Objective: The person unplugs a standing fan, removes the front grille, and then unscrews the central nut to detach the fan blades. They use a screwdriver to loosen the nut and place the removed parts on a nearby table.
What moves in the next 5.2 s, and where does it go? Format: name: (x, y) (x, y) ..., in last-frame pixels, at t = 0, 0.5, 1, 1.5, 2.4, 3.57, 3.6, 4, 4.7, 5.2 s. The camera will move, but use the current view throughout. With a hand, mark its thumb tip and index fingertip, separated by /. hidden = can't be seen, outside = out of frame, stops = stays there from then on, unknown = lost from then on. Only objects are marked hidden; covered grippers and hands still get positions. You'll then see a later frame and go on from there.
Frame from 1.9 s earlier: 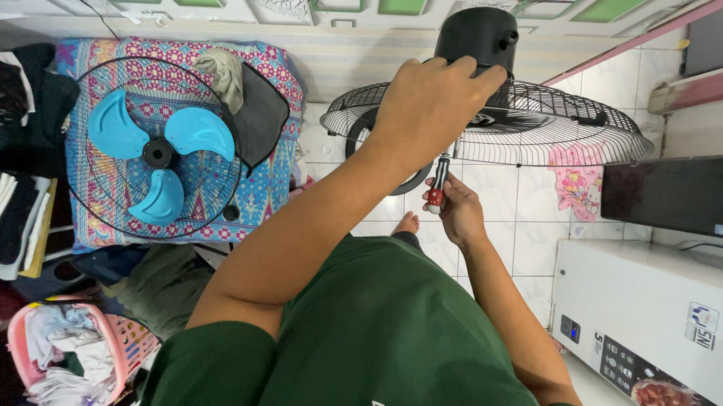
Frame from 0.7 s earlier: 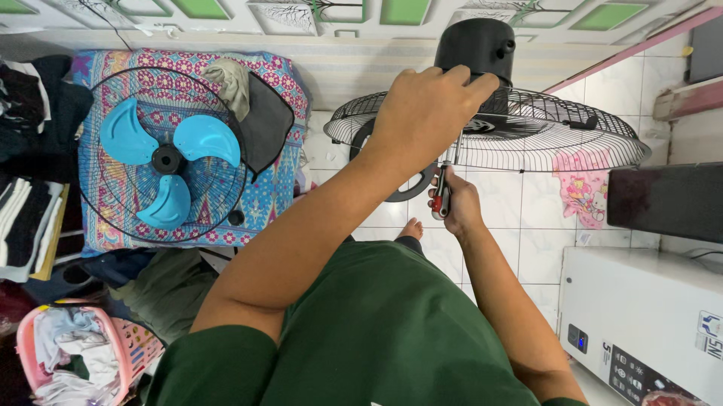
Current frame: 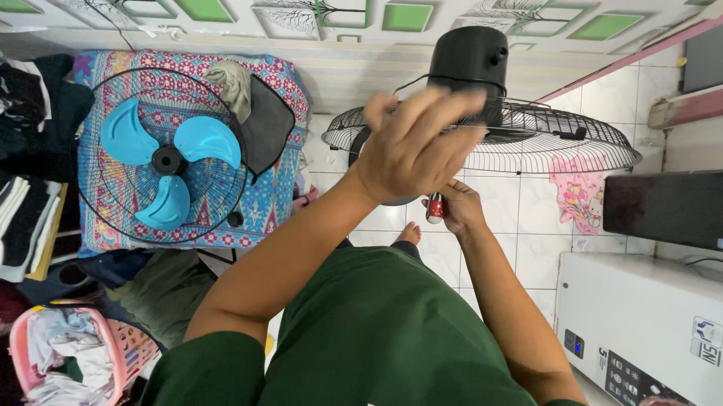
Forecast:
screwdriver with red and black handle: (436, 203) (438, 188) (437, 182) (433, 179) (436, 182) (437, 186) stops
left hand: (465, 141)/(465, 132) (439, 213)/(419, 200) (443, 216)/(432, 208) (436, 208)/(438, 206) (435, 206)/(435, 209) (435, 211)/(439, 213) (435, 211)/(438, 214) (428, 203)/(438, 207) (427, 210)/(432, 214) (438, 140)/(436, 142)
right hand: (440, 180)/(436, 180) (436, 179)/(443, 179) (430, 184)/(441, 182) (436, 184)/(429, 184) (433, 187)/(438, 182) (433, 193)/(434, 193) (432, 193)/(435, 192) (437, 199)/(427, 200) (439, 201)/(429, 197) (437, 202)/(438, 191)

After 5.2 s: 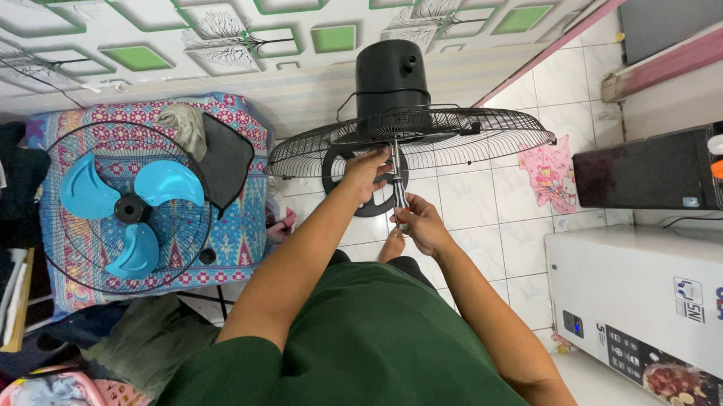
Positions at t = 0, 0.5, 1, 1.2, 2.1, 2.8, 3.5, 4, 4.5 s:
screwdriver with red and black handle: (399, 194) (400, 195) (367, 224) (334, 230) (298, 232) (315, 226) (394, 187) (396, 181) (398, 178)
small metal screw: hidden hidden (338, 205) (299, 222) (222, 258) hidden hidden hidden hidden
left hand: (388, 150)/(389, 152) (389, 152)/(389, 153) (334, 198)/(337, 199) (293, 221)/(296, 221) (228, 253)/(227, 255) (255, 227)/(248, 226) (354, 167)/(342, 172) (352, 118)/(373, 98) (342, 111)/(364, 96)
right hand: (397, 209)/(397, 199) (398, 214)/(400, 199) (376, 240)/(376, 224) (347, 244)/(344, 227) (305, 245)/(306, 230) (319, 238)/(322, 231) (397, 201)/(391, 199) (398, 190)/(391, 190) (401, 187)/(394, 191)

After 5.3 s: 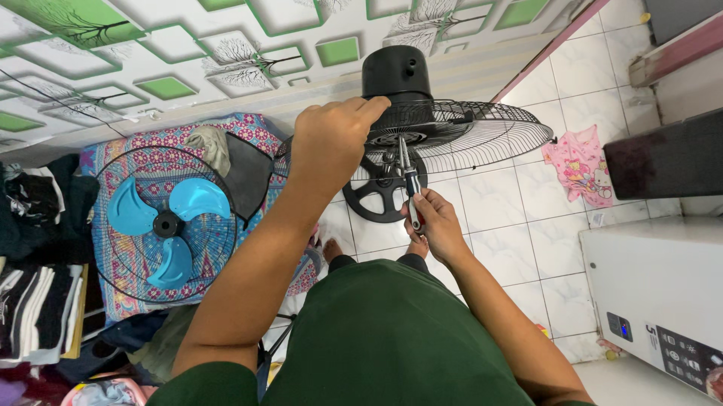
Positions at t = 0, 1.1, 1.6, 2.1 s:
right hand: (417, 194)/(410, 202) (416, 191)/(407, 202) (402, 200)/(398, 195) (428, 187)/(403, 190)

